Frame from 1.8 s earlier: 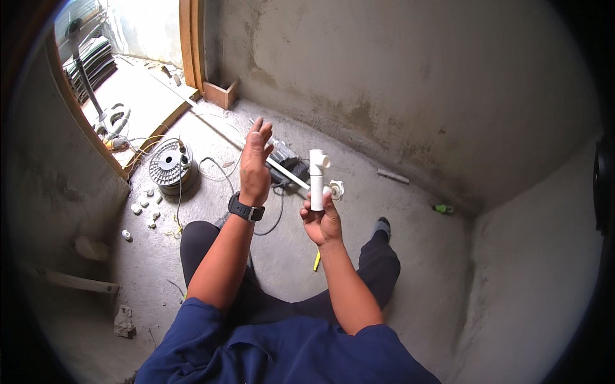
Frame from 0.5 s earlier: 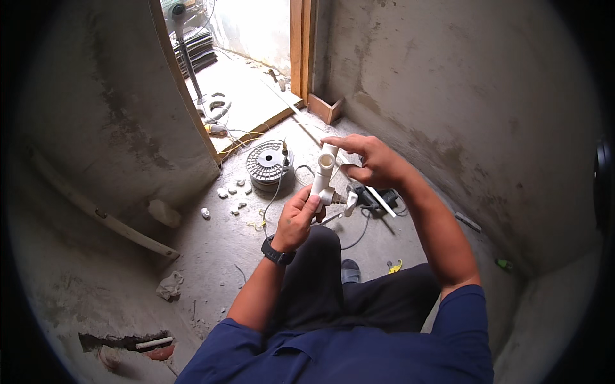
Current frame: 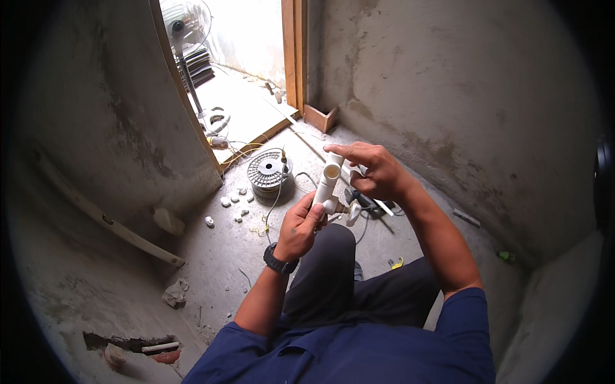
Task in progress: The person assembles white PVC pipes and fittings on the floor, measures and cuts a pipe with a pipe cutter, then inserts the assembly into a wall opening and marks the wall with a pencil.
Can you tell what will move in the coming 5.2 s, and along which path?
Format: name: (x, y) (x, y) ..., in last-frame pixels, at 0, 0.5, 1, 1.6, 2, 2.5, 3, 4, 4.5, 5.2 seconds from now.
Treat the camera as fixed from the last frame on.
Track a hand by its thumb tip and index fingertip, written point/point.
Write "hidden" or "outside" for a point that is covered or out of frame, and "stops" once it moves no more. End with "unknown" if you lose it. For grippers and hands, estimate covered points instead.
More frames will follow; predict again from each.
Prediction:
white PVC tee and valve assembly: (328, 185) (327, 191) (284, 160) (249, 185) (210, 340) (163, 350) (184, 342) (195, 334) (172, 323) (194, 327)
yellow pipe cutter: (397, 263) (397, 263) (397, 263) (398, 282) (414, 228) (295, 223) (237, 309) (215, 297) stops
green and yellow tin can: hidden hidden hidden (326, 352) (326, 352) (326, 352) (326, 352) (343, 351) (334, 322) (298, 331)
left hand: (320, 205)/(327, 192) (320, 211)/(328, 199) (279, 173)/(286, 172) (256, 195)/(254, 191) (224, 342)/(227, 344) (168, 359)/(178, 351) (186, 344)/(192, 339) (195, 334)/(200, 333) (174, 321)/(177, 323) (193, 342)/(187, 342)
right hand: (361, 178)/(329, 149) (360, 183)/(329, 153) (404, 194)/(405, 182) (393, 282)/(405, 282) (409, 233)/(418, 239) (291, 231)/(310, 234) (235, 323)/(251, 310) (366, 354)/(366, 343) (356, 311)/(355, 302) (193, 324)/(201, 326)

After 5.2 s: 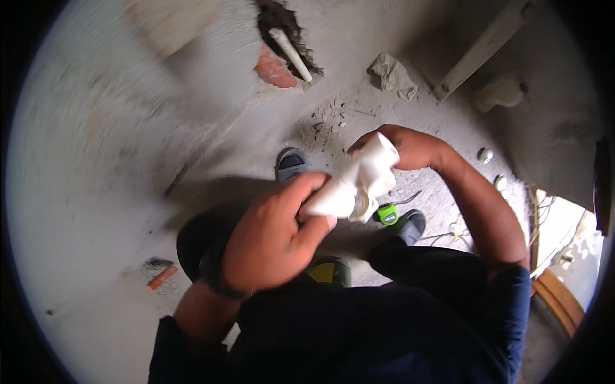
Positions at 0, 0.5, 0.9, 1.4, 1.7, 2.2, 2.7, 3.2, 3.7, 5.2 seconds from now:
white PVC tee and valve assembly: (358, 182) (353, 126) (336, 88) (310, 67) (306, 68) (309, 69) (310, 67) (319, 59) (320, 60) (293, 60)
left hand: (329, 221)/(324, 187) (353, 153)/(359, 131) (332, 110)/(336, 104) (304, 74)/(316, 71) (300, 72)/(313, 72) (298, 70)/(314, 69) (296, 70)/(313, 68) (307, 75)/(315, 69) (312, 79)/(320, 75) (294, 199)/(291, 181)
right hand: (361, 164)/(355, 160) (388, 162)/(379, 146) (342, 121)/(355, 107) (317, 97)/(328, 79) (318, 97)/(325, 77) (315, 94)/(327, 76) (317, 91)/(326, 76) (321, 79)/(334, 73) (322, 77)/(332, 71) (304, 84)/(307, 82)

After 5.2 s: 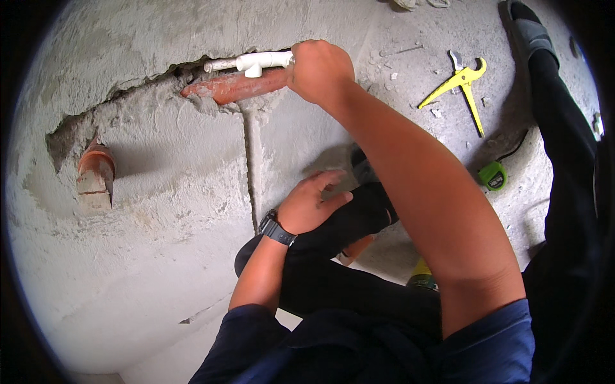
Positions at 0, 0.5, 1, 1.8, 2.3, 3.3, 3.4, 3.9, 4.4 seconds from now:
yellow pipe cutter: (462, 79) (462, 79) (462, 79) (462, 79) (462, 83) (260, 123) (260, 120) (258, 112) (258, 112)
left hand: (348, 197)/(343, 176) (355, 203)/(351, 178) (354, 203)/(350, 176) (442, 182)/(438, 158) (472, 110)/(442, 86) (271, 149)/(257, 135) (268, 147)/(257, 133) (267, 139)/(253, 129) (266, 138)/(253, 129)
right hand: (297, 73)/(302, 66) (296, 72)/(302, 67) (297, 70)/(301, 65) (297, 69)/(303, 60) (296, 73)/(303, 60) (304, 65)/(307, 55) stops

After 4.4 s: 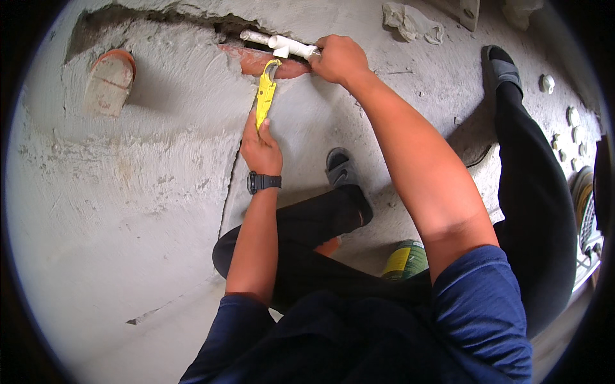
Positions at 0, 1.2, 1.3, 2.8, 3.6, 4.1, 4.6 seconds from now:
white PVC tee and valve assembly: (296, 48) (303, 51) (304, 51) (308, 42) (315, 31) (325, 30) (325, 28)
yellow pipe cutter: (265, 93) (268, 92) (268, 92) (267, 90) (430, 143) hidden hidden
left hand: (264, 121)/(253, 110) (267, 122)/(256, 113) (267, 122)/(256, 113) (271, 118)/(258, 107) (418, 135)/(420, 131) (318, 55)/(332, 54) (318, 52)/(325, 47)
right hand: (317, 60)/(320, 53) (317, 63)/(321, 54) (317, 64)/(322, 55) (313, 57)/(325, 44) (323, 49)/(329, 43) stops

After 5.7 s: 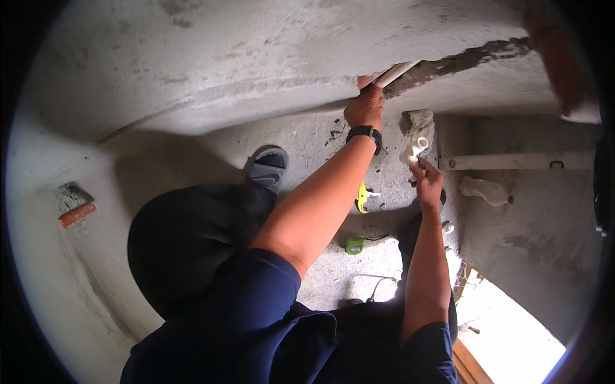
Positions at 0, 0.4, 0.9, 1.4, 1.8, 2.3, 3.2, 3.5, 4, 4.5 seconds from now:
white PVC tee and valve assembly: (413, 152) (399, 167) stops
orange pencil: hidden hidden hidden hidden (402, 133) (393, 118) (392, 117) (393, 119) (391, 119) (396, 132)
left hand: (376, 84)/(378, 90) (368, 83)/(365, 88) (372, 80)/(369, 81) (367, 79)/(365, 77) (365, 80)/(364, 82) (366, 79)/(367, 85) (366, 78)/(366, 82) (366, 78)/(365, 83) (367, 79)/(362, 83) (364, 79)/(360, 81)
right hand: (412, 165)/(413, 161) (392, 180)/(402, 179) unknown

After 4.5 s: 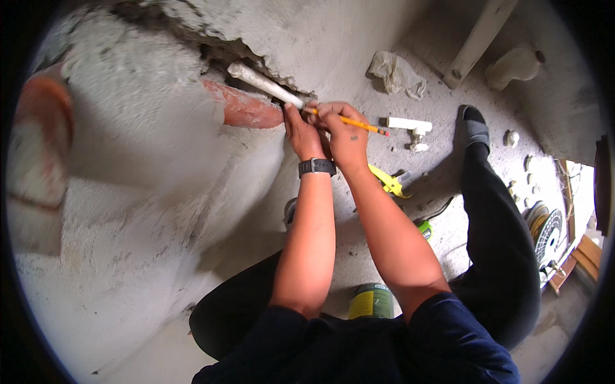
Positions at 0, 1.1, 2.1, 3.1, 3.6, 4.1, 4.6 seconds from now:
yellow pipe cutter: (389, 182) (389, 182) (395, 183) (397, 171) (389, 174) (383, 197) (397, 203)
left hand: (286, 104)/(295, 100) (367, 185)/(364, 191) (387, 174)/(383, 158) (406, 201)/(386, 171) (378, 235)/(363, 212) (287, 106)/(244, 69) (286, 111)/(239, 63)

